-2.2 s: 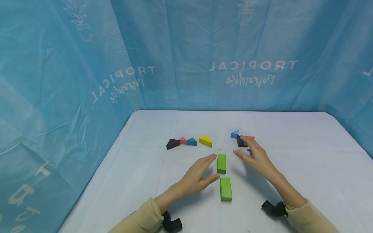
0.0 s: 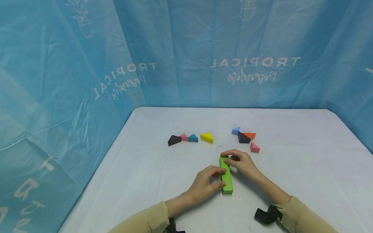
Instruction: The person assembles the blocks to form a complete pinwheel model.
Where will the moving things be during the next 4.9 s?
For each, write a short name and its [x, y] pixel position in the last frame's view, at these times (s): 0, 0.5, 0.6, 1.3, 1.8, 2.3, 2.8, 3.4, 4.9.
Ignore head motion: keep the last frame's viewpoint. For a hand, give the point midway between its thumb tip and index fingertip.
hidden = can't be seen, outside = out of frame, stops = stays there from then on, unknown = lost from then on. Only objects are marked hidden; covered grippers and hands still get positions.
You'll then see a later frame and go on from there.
pink triangular block: [255, 148] [255, 148] [255, 148] [254, 148] [253, 147] [253, 141] [229, 139] [221, 146] [222, 152]
left hand: [222, 176] [219, 167] [219, 166] [222, 171] stops
right hand: [219, 157] [233, 143] [242, 139] [249, 144] [248, 145] [248, 139] [225, 139] [216, 144] [216, 151]

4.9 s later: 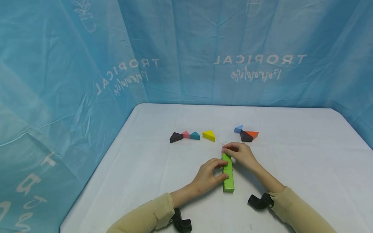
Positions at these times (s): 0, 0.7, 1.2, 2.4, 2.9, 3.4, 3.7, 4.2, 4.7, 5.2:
orange triangular block: [253, 134] [253, 134] [253, 134] [253, 128] [236, 140] [233, 147] [233, 147] [231, 149] stops
right hand: [218, 149] [251, 127] [251, 132] [255, 125] [238, 136] [234, 143] [233, 141] [229, 144] [228, 146] [241, 123]

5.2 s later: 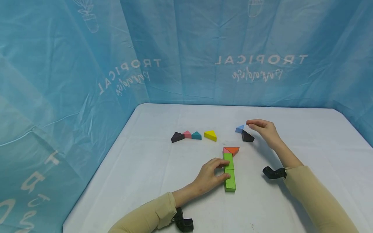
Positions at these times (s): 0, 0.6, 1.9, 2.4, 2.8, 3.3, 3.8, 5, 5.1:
light blue triangular block: [240, 129] [239, 129] [229, 137] [228, 143] stops
right hand: [243, 123] [238, 125] [226, 133] [224, 138] [223, 141] [222, 143] [226, 134] [244, 133] [244, 132]

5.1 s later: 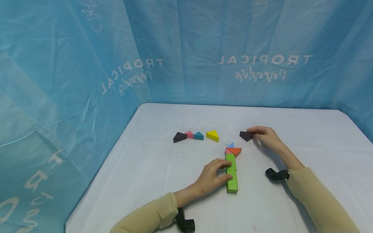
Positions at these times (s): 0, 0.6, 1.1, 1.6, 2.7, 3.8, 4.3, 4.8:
dark brown triangular block: [247, 136] [246, 136] [246, 136] [247, 135] [230, 137] [229, 140] stops
right hand: [246, 133] [242, 134] [244, 132] [243, 132] [226, 134] stops

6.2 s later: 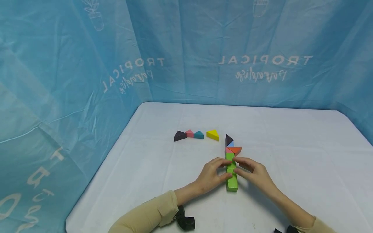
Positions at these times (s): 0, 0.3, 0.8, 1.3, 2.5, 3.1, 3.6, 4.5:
teal triangular block: [199, 135] [199, 135] [199, 135] [198, 134] [213, 140] [222, 142] stops
left hand: [228, 168] [228, 168] [217, 152] [193, 134] [209, 138] [217, 139] [218, 139] [211, 131]

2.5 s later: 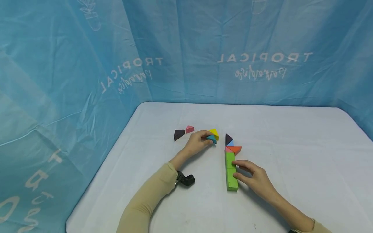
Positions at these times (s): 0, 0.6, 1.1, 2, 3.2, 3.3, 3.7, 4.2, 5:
teal triangular block: [212, 139] [221, 141] stops
yellow triangular block: [214, 133] [214, 133] [214, 133] [215, 133] [217, 143] stops
left hand: [209, 138] [216, 139] [218, 139] [210, 130] [213, 141] [214, 141] [216, 141] [210, 134] [186, 126]

